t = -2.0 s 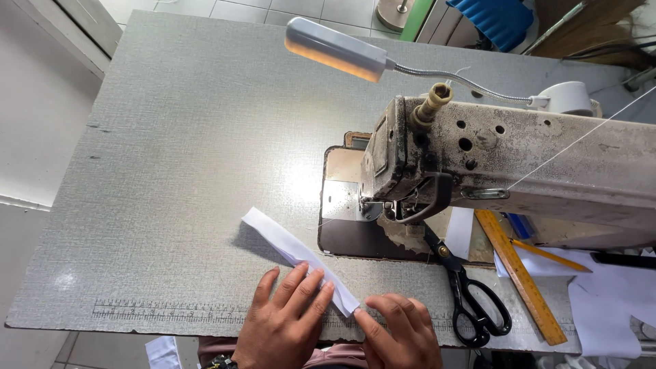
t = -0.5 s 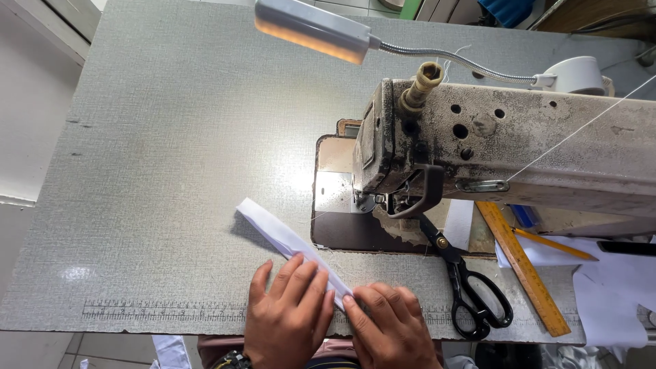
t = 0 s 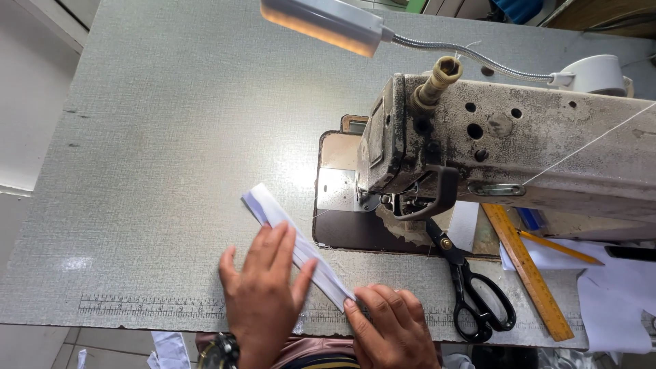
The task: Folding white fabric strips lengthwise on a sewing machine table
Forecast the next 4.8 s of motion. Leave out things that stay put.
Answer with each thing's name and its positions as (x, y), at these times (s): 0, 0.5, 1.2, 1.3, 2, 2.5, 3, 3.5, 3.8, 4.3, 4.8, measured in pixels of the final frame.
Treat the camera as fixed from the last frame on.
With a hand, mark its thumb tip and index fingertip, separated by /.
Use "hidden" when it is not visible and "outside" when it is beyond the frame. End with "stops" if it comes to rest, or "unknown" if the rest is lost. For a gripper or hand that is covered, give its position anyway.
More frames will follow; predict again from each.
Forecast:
folded white fabric strip: (297, 247) (293, 247) (293, 246) (293, 245) (290, 247) (296, 243) (298, 240) (300, 247) (300, 245) (287, 235) (297, 247)
flat white fabric strip: (463, 221) (463, 221) (463, 221) (463, 221) (463, 221) (463, 221) (463, 221) (479, 213) (444, 196) (467, 240) (383, 305)
left hand: (316, 262)/(295, 227) (340, 296)/(334, 284) (335, 286)/(311, 258) (328, 277)/(302, 247) (334, 301)/(331, 289) (341, 283)/(323, 265) (337, 286)/(318, 266) (339, 292)/(320, 269) (340, 292)/(320, 268) (339, 291)/(321, 269) (338, 298)/(319, 268)
right hand: (353, 331)/(348, 304) (353, 327)/(347, 304) (348, 328)/(343, 301) (349, 328)/(345, 306) (349, 326)/(341, 305) (359, 329)/(350, 302) (496, 233)/(494, 223) (447, 105)/(441, 126) (512, 126)/(497, 133) (513, 223)/(510, 209) (417, 305)/(423, 301)

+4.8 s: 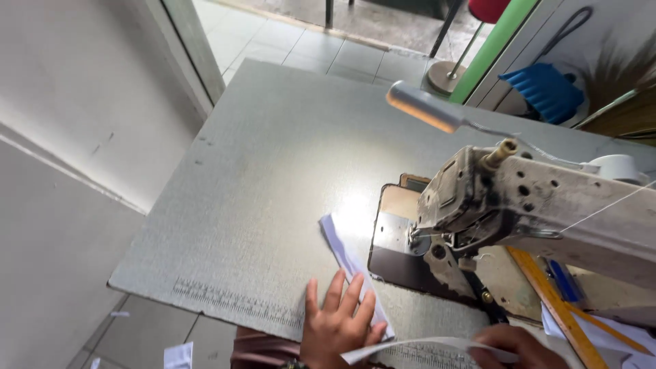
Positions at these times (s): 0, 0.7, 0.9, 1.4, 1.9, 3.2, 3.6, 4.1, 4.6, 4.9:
folded white fabric strip: (354, 273) (343, 263) (345, 261) (349, 266) (350, 265) (354, 274) (367, 268) (362, 270) stops
flat white fabric strip: (425, 341) (355, 267) (363, 272) (362, 274) (362, 276) (356, 270) stops
left hand: (384, 326)/(372, 295) (378, 323)/(363, 289) (381, 327)/(364, 292) (381, 328)/(365, 291) (371, 329)/(367, 292) (381, 332)/(380, 304) (381, 328)/(381, 315) (389, 335)/(388, 324) (387, 333)/(390, 322) (374, 327)/(388, 323)
right hand: (460, 344)/(465, 341) (374, 320)/(373, 299) (391, 316)/(389, 315) (392, 339)/(387, 331) (394, 345)/(394, 333) (399, 342)/(397, 331) (402, 345)/(398, 331) (403, 344)/(399, 332) (401, 347)/(398, 333) (405, 345)/(403, 334)

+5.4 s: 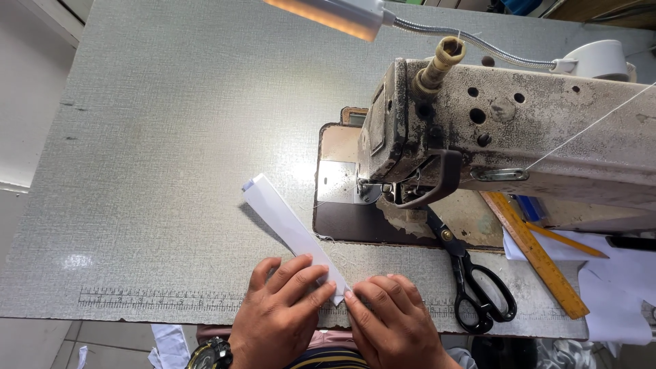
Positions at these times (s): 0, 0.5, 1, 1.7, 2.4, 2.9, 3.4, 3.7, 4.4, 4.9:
folded white fabric strip: (293, 239) (292, 239) (292, 240) (287, 244) (277, 257) stops
flat white fabric strip: (297, 237) (294, 238) (292, 239) (278, 246) (273, 255) stops
right hand: (351, 314)/(347, 299) (350, 314)/(346, 298) (350, 315)/(346, 298) (339, 321)/(338, 302) (339, 316)/(342, 297) (341, 314)/(344, 297) (335, 315)/(340, 303) stops

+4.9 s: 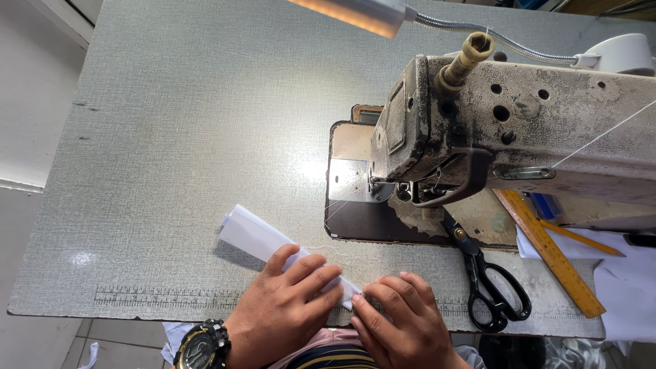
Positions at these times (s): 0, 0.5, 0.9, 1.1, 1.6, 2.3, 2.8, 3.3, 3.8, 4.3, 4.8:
folded white fabric strip: (291, 257) (291, 256) (291, 255) (290, 255) (310, 222) (319, 192) (317, 190) (318, 191) (316, 192) (316, 191) (319, 176)
flat white fabric strip: (287, 255) (283, 262) (284, 263) (283, 262) (307, 222) (317, 192) (315, 191) (316, 192) (314, 192) (315, 191) (318, 179)
left hand: (333, 301)/(339, 291) (332, 298)/(336, 290) (334, 300)/(337, 293) (334, 299)/(336, 292) (351, 263)/(360, 251) (356, 225)/(365, 217) (358, 223)/(363, 216) (359, 229)/(366, 216) (356, 249)/(365, 224) (355, 248)/(365, 224) (352, 244)/(367, 213)
right hand: (352, 318)/(355, 303) (352, 319)/(354, 303) (352, 319)/(354, 303) (352, 321)/(353, 302) (360, 291)/(367, 264) (386, 243)/(385, 224) (379, 243)/(380, 221) (377, 242)/(376, 221) (377, 244)/(378, 220) (378, 245)/(380, 221) (376, 236)/(375, 210)

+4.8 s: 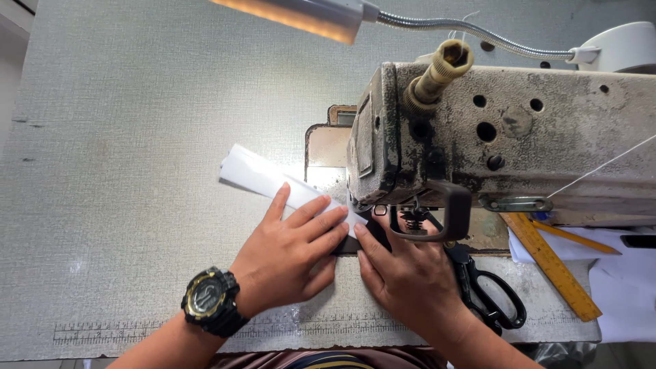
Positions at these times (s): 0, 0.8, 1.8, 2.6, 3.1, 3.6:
folded white fabric strip: (294, 191) (296, 165) stops
flat white fabric strip: (292, 194) (293, 168) stops
left hand: (334, 264)/(348, 229) (337, 236)/(345, 205) (336, 233)/(343, 205) (335, 232)/(342, 207) stops
right hand: (359, 253)/(357, 225) (365, 231)/(360, 201) (363, 229)/(359, 199) (603, 258)/(649, 231) (611, 260)/(642, 240) (613, 262)/(630, 242)

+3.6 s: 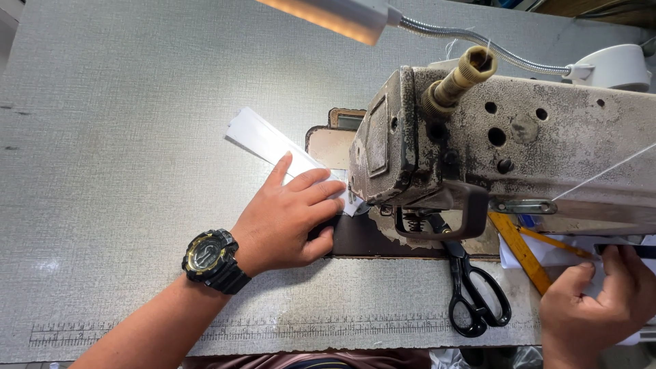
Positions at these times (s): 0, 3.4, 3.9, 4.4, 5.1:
folded white fabric strip: (295, 160) (292, 158) (337, 193) stops
flat white fabric strip: (293, 163) (288, 161) (339, 195) (342, 200) (342, 200)
left hand: (331, 232)/(337, 211) (335, 220)/(330, 205) (343, 223)/(340, 210) (340, 218)/(345, 205) (341, 216)/(342, 202)

